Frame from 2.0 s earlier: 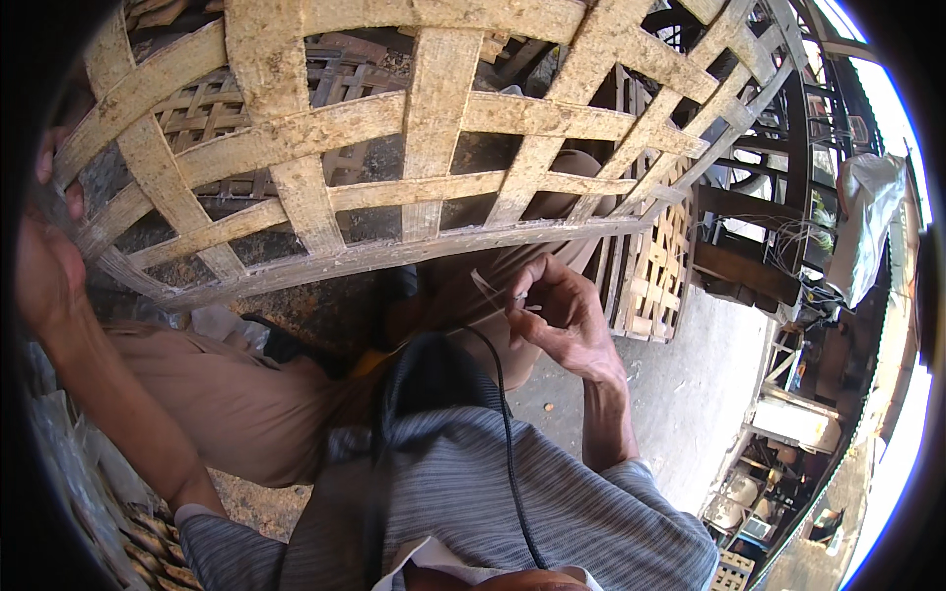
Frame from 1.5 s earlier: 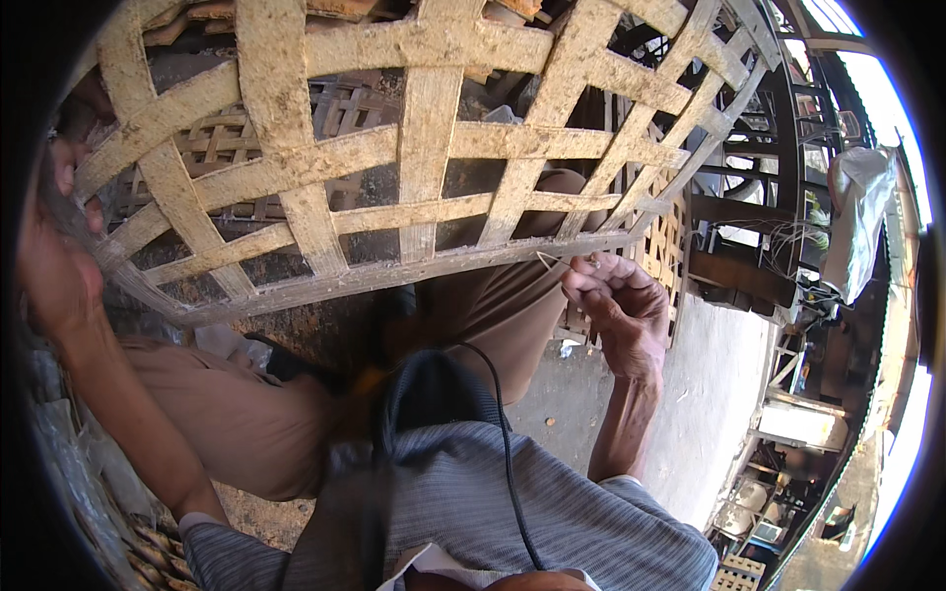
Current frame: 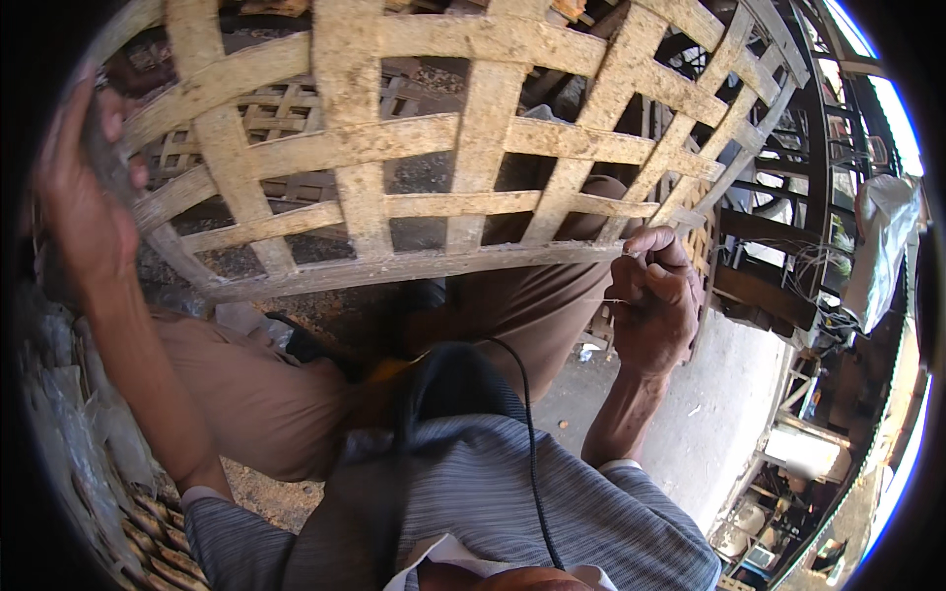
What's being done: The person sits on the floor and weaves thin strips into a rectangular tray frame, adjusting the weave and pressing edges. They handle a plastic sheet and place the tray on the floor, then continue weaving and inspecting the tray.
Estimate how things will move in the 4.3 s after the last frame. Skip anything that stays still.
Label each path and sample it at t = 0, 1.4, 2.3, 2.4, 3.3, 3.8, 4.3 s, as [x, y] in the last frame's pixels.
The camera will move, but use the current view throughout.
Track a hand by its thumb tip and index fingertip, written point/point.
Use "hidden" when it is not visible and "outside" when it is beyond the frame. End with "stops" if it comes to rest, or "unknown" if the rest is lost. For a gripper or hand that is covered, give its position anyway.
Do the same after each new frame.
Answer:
woven bamboo tray: [443, 96] [418, 50] [370, 54] [382, 48] [440, 50] [390, 58] [335, 61]
thin bamboo sliver: [613, 300] [165, 54] hidden hidden [546, 48] hidden hidden
left hand: [85, 95]/[109, 59] [218, 78]/[215, 66] [164, 78]/[135, 76] [179, 59]/[151, 54] [169, 50]/[211, 46] [161, 56]/[206, 44] [147, 57]/[199, 32]

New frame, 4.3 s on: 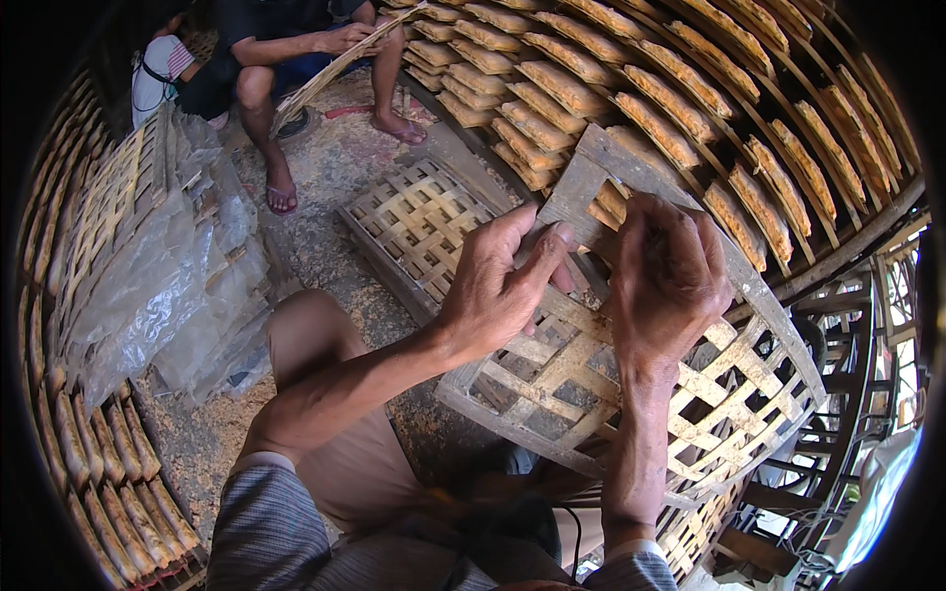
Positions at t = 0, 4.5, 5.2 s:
right hand: [637, 216]/[644, 206] [667, 507]/[671, 499] [670, 513]/[676, 502]

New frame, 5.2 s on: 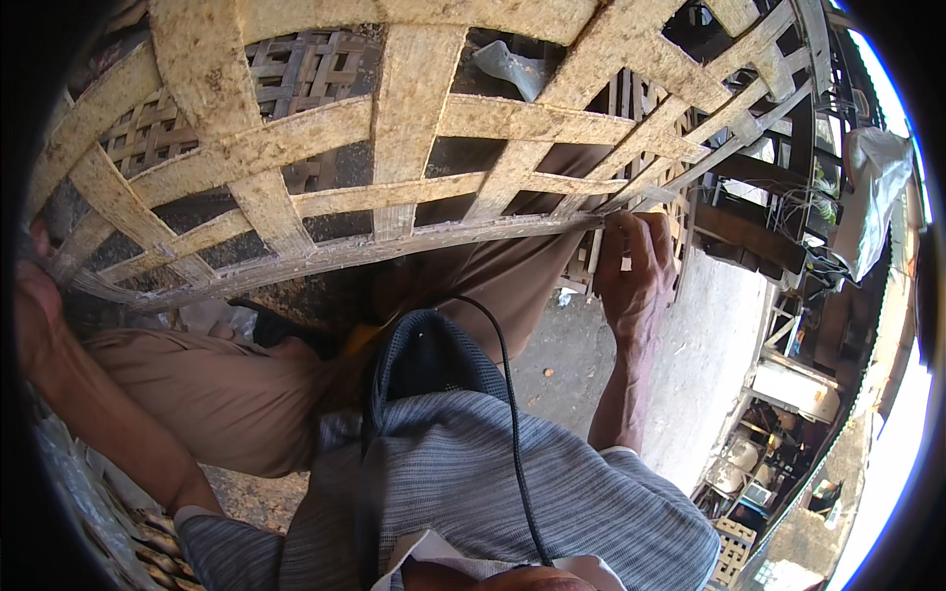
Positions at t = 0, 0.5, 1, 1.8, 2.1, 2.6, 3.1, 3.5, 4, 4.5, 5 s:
woven bamboo tray: hidden hidden [398, 82] outside hidden hidden hidden hidden hidden hidden hidden
right hand: [620, 231]/[621, 215] [630, 227]/[628, 215] [592, 272]/[572, 276] unknown

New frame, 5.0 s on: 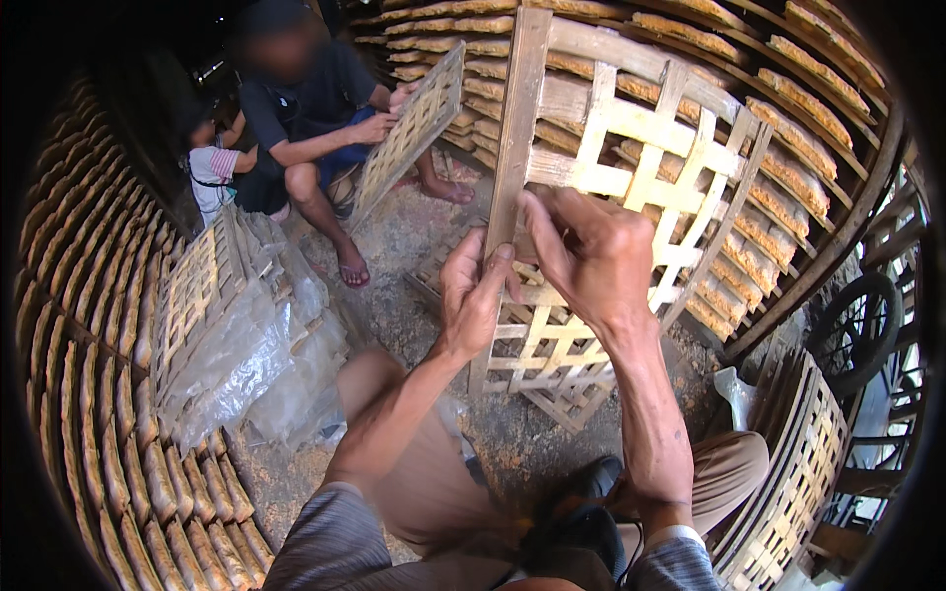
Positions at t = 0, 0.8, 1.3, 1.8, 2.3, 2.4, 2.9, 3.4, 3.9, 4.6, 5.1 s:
woven bamboo tray: [613, 214] [601, 258] [610, 261] [557, 282] [574, 305] [571, 306] [571, 316] [569, 333] [561, 331] [593, 274] [604, 203]
left hand: [507, 245]/[520, 241] [486, 216]/[483, 207] [488, 212]/[489, 218] [452, 207]/[461, 214] [486, 227]/[496, 231] [487, 230]/[493, 231] [479, 218]/[487, 216] [489, 223]/[499, 220] [433, 198]/[447, 192] [461, 208]/[491, 217] [463, 210]/[494, 227]
right hand: [536, 204]/[543, 184] [710, 270]/[699, 290] [720, 292]/[713, 302] [698, 294]/[692, 291] [722, 274]/[697, 285] [720, 276]/[696, 291] [721, 283]/[704, 292] [738, 280]/[710, 289] [700, 290]/[680, 296] [715, 289]/[706, 295] [731, 281]/[721, 286]

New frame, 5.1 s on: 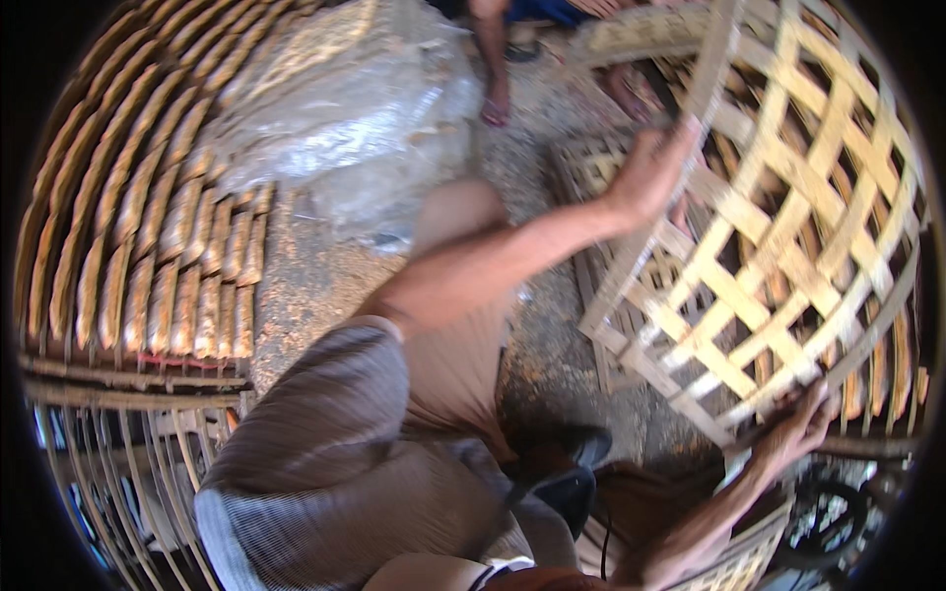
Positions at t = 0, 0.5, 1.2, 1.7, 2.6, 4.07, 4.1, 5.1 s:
woven bamboo tray: [769, 222] [722, 286] [644, 301] stops
clear plastic sheet: hidden hidden hidden hidden [635, 228] [722, 254] [712, 258] [652, 258]
left hand: [687, 121]/[694, 159] [515, 97]/[525, 95] [446, 261]/[442, 269] [495, 244]/[485, 250] [700, 218]/[680, 201] [725, 170]/[735, 131] [731, 173]/[746, 127] [760, 202]/[732, 198]
right hand: [822, 381]/[810, 377] [783, 371]/[777, 376] [639, 301]/[642, 288] [598, 329]/[606, 302] [723, 266]/[740, 242] [787, 268]/[780, 253] [778, 271]/[770, 257] [741, 264]/[733, 263]

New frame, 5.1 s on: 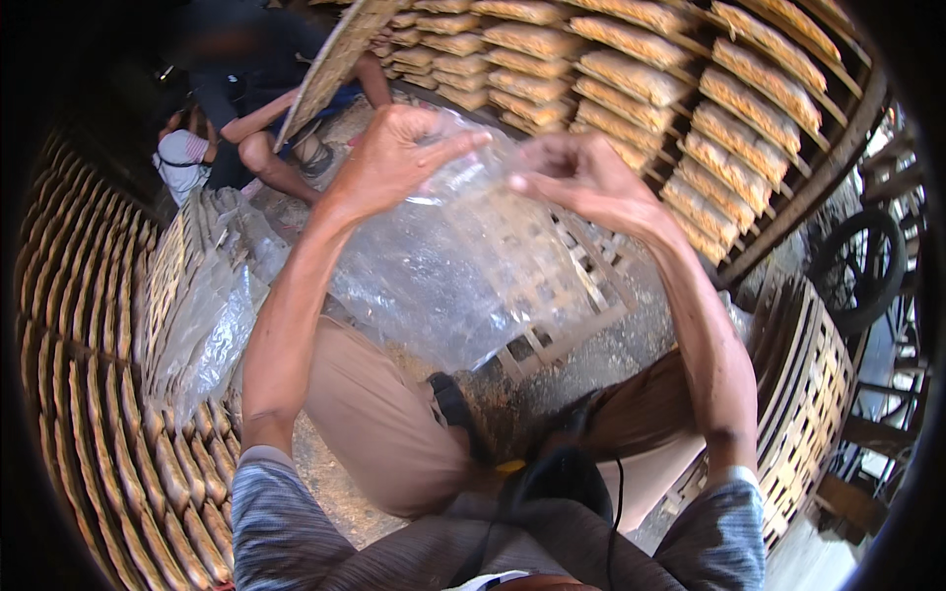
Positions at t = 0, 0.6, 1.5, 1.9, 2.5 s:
clear plastic sheet: [443, 259] [432, 208] [532, 242] [534, 239] [501, 160]
left hand: [480, 136]/[464, 156] [300, 116]/[294, 119] [532, 153]/[532, 169] [527, 129]/[531, 148] [363, 73]/[389, 94]
right hand: [517, 192]/[526, 192] [594, 202]/[592, 201] [600, 188]/[590, 181] [545, 189]/[568, 191] [610, 124]/[606, 132]

